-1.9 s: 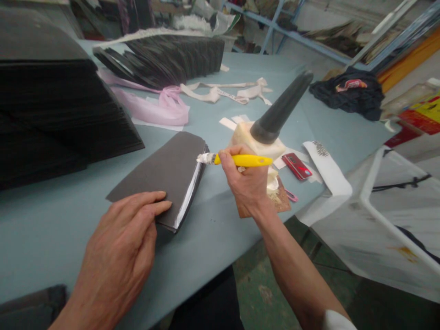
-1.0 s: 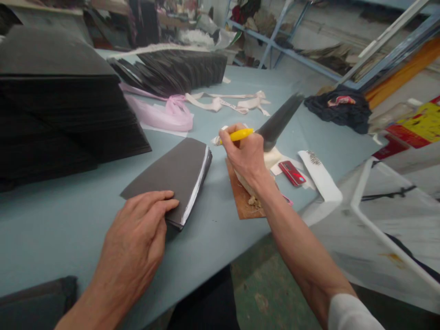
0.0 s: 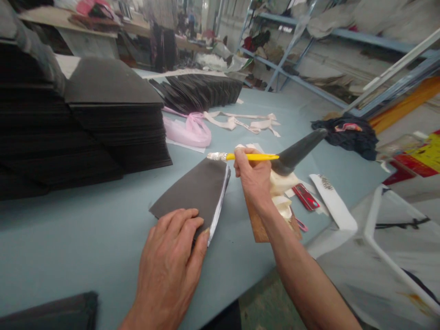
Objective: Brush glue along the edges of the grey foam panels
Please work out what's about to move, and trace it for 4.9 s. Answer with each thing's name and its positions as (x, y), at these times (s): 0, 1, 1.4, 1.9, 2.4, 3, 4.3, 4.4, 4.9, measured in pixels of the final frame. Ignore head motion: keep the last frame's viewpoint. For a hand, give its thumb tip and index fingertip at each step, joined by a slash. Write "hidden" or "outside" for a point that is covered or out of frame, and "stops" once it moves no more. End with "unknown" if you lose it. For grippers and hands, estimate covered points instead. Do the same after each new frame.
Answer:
yellow-handled glue brush: (243, 157) (220, 129) (213, 131) (217, 124) (227, 141) (224, 145) (200, 168) (200, 170) (178, 191)
right hand: (234, 147)/(236, 158) (210, 112)/(216, 132) (199, 113)/(208, 132) (203, 115)/(214, 132) (207, 133)/(219, 144) (206, 137)/(219, 149) (178, 157)/(199, 171) (174, 160)/(198, 174) (146, 184)/(177, 196)

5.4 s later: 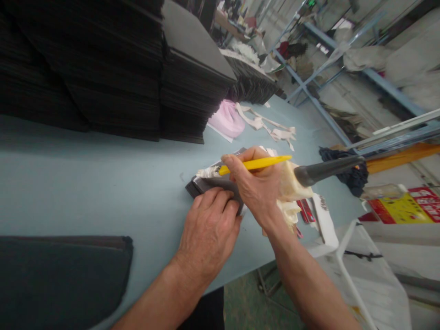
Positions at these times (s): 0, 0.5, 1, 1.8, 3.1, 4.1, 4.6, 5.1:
yellow-handled glue brush: (242, 166) (240, 169) (242, 171) (253, 153) (265, 135) (275, 129) (294, 141) (305, 174)
right hand: (220, 151)/(235, 168) (216, 155)/(233, 170) (217, 154)/(234, 170) (234, 139)/(246, 153) (247, 124)/(258, 138) (258, 118)/(266, 133) (289, 122)/(285, 141) (322, 157)/(298, 168)

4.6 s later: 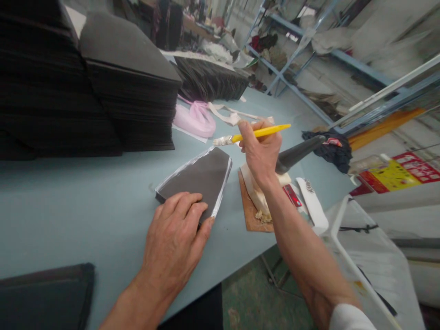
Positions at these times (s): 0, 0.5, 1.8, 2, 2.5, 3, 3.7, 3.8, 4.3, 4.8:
yellow-handled glue brush: (252, 135) (269, 165) (276, 224) (272, 225) (276, 231) (271, 244) (288, 271) (290, 290) (180, 307) outside
grey foam panel: (201, 179) (201, 179) (201, 179) (201, 179) (202, 175) (201, 173) (48, 149) outside hidden hidden
left hand: (208, 215)/(208, 208) (208, 219)/(207, 208) (212, 217)/(205, 201) (214, 214)/(204, 200) (215, 206)/(202, 199) (195, 207)/(199, 201) unknown
right hand: (241, 117)/(244, 136) (278, 146)/(264, 160) (292, 215)/(270, 216) (293, 216)/(271, 218) (271, 230)/(275, 246) (277, 236)/(270, 256) (314, 265)/(277, 259) (307, 287)/(269, 273) outside/(135, 309) unknown

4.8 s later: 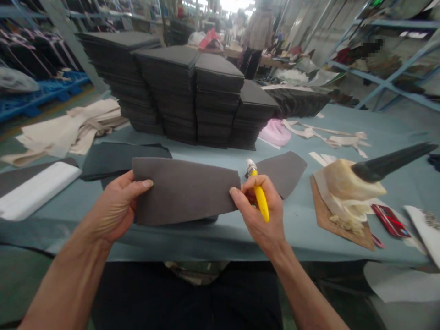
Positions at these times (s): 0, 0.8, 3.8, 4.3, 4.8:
yellow-handled glue brush: (258, 190) (241, 180) (238, 193) (236, 194) (236, 196)
grey foam panel: (183, 191) (175, 171) (180, 191) (177, 193) (181, 197)
left hand: (162, 185)/(156, 172) (138, 162)/(125, 149) unknown
right hand: (232, 190)/(245, 195) (221, 178)/(232, 184) (220, 198)/(230, 201) (218, 201)/(229, 203) (218, 203)/(228, 204)

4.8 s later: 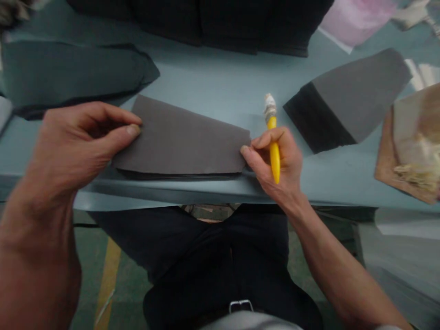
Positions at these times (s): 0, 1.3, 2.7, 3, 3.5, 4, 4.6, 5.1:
yellow-handled glue brush: (273, 138) (268, 140) (267, 140) (265, 141) stops
right hand: (240, 150)/(257, 152) (241, 149)/(261, 148) (241, 149)/(265, 147) (240, 152)/(267, 148) stops

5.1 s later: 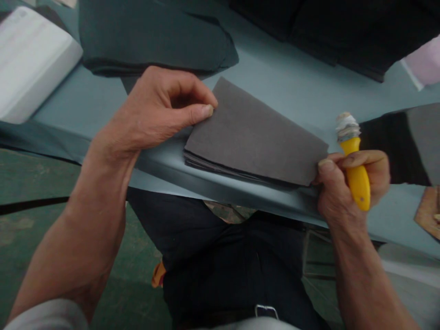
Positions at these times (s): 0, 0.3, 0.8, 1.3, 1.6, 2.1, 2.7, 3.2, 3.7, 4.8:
left hand: (213, 114)/(214, 109) (214, 114)/(214, 108) (213, 115)/(215, 110) (212, 115)/(213, 110) (212, 114)/(213, 111) (212, 116)/(213, 112) (213, 115)/(211, 115) (213, 120)/(210, 117) (213, 119)/(211, 117) (211, 119)/(212, 120)

